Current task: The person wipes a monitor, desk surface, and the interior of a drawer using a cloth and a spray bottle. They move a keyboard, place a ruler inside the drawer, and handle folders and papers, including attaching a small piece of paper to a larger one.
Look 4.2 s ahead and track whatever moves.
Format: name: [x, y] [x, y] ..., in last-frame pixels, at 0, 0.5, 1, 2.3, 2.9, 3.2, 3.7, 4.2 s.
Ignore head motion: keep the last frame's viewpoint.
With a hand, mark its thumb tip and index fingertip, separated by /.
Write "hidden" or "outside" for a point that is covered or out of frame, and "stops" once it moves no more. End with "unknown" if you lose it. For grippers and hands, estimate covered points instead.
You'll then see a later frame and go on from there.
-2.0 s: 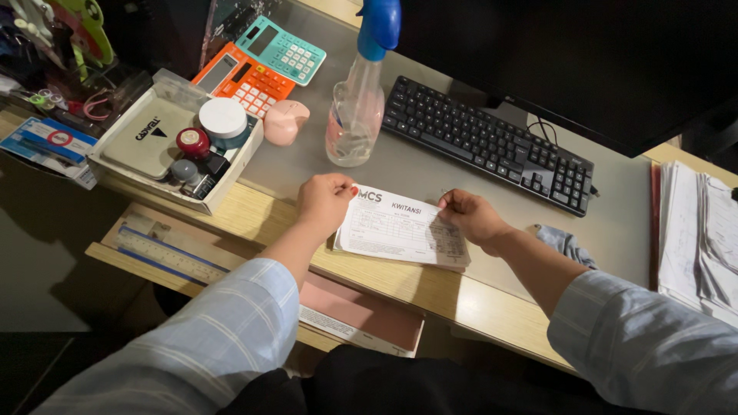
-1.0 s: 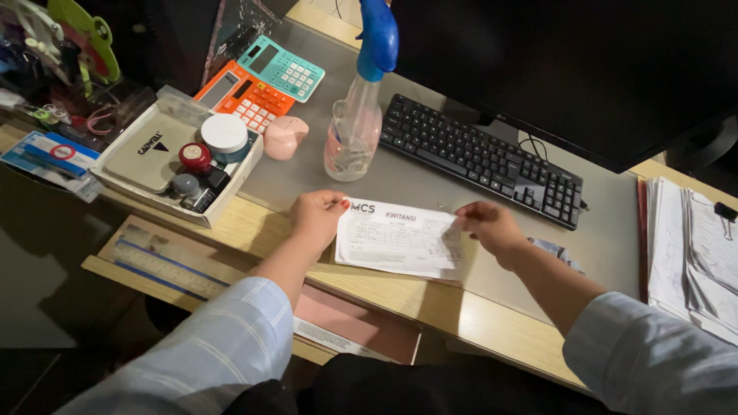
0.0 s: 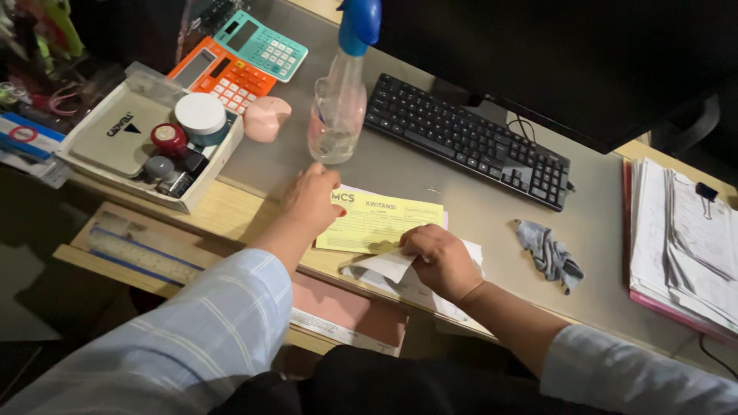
stack of MCS receipts: [390, 231] [387, 237] [387, 230] [400, 228] [400, 196] [408, 200] stops
left hand: [342, 212]/[337, 187] [349, 202]/[345, 193] [340, 193]/[338, 173] [374, 196]/[372, 171] [355, 182]/[348, 168] [362, 181]/[352, 170] [359, 176]/[353, 169] [349, 186]/[347, 171]
right hand: [413, 254]/[412, 253] [399, 243]/[398, 234] [399, 240]/[392, 232] [393, 188]/[389, 167] [444, 203]/[446, 193] [449, 210]/[459, 192] [450, 203]/[452, 189] [441, 217]/[451, 210]

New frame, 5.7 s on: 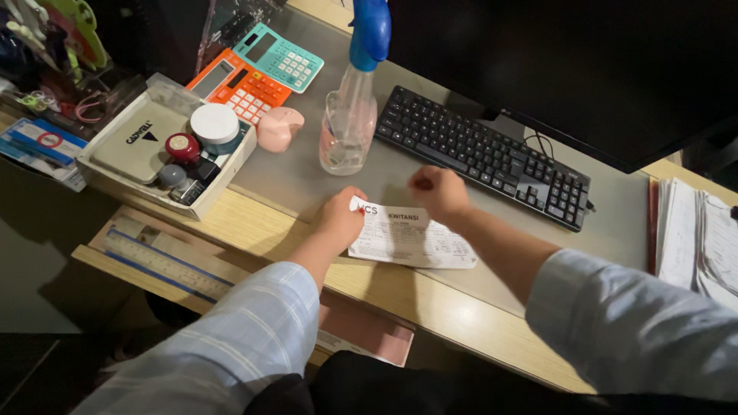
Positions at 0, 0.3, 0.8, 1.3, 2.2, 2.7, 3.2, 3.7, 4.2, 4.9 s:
stack of MCS receipts: [408, 236] [397, 237] [396, 233] [402, 235] [398, 238] [396, 242] [386, 241] [343, 263] [286, 307] [212, 278]
small metal paper clip: [413, 187] [380, 193] [376, 198] [371, 195] [358, 195] [355, 203] hidden hidden hidden hidden
left hand: [361, 211]/[364, 199] [360, 211]/[363, 201] [359, 210]/[358, 199] [356, 210]/[357, 201] [351, 203]/[349, 200] [348, 203]/[347, 201] [340, 205]/[341, 200] [278, 230]/[282, 222] [204, 312]/[207, 305] [127, 265]/[125, 257]
right hand: [413, 191]/[414, 185] [380, 199]/[382, 190] [382, 189]/[380, 192] [375, 195]/[373, 196] [363, 200]/[360, 193] [362, 208]/[361, 203] [402, 234]/[403, 213] [410, 270]/[399, 271] [361, 337]/[343, 332] [258, 310]/[258, 308]

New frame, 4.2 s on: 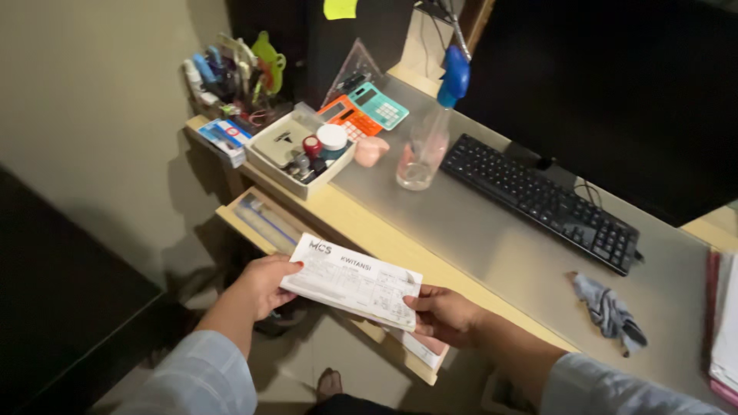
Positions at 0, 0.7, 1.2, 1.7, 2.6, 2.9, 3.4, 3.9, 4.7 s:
stack of MCS receipts: [352, 280] [296, 256] [310, 258] [313, 255] [315, 255] [312, 255] [312, 255] [312, 255] hidden
wooden desk drawer: [329, 307] [329, 307] [329, 307] [329, 307] [329, 307] [329, 307] [329, 288] [328, 288] [337, 269]
left hand: [299, 264]/[300, 262] [247, 231]/[245, 226] [267, 234]/[273, 227] [276, 232]/[278, 222] [276, 242]/[278, 226] [273, 242]/[234, 214] [274, 253]/[273, 258] [273, 257]/[276, 256] [294, 235]/[295, 234]
right hand: [410, 300]/[396, 296] [332, 277]/[331, 276] [340, 278]/[346, 268] [344, 276]/[352, 271] [337, 280]/[340, 285] [319, 304]/[332, 299] [383, 348]/[365, 313] [384, 351]/[364, 315] [402, 327]/[381, 302]

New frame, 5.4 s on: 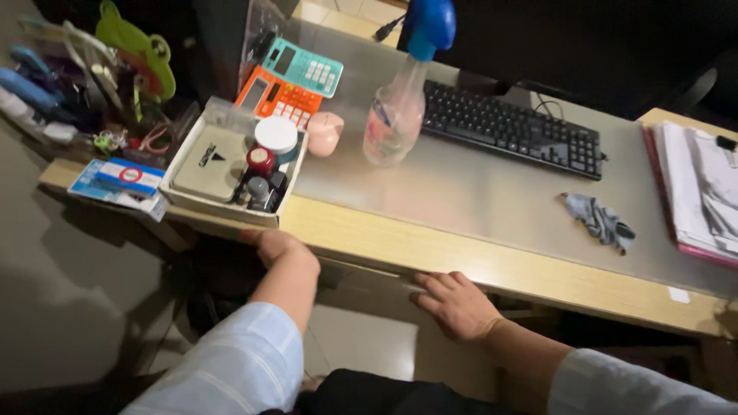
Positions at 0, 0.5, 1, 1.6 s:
wooden desk drawer: [348, 267] [368, 262] hidden hidden
gray-blue wiping cloth: [598, 220] [586, 202] [515, 220] [592, 211]
left hand: [292, 227]/[266, 229] [452, 211]/[440, 170] [501, 226]/[483, 189] [567, 217]/[543, 191]
right hand: [435, 312]/[413, 294] [583, 226]/[583, 207] [527, 243]/[512, 220] [588, 240]/[582, 220]

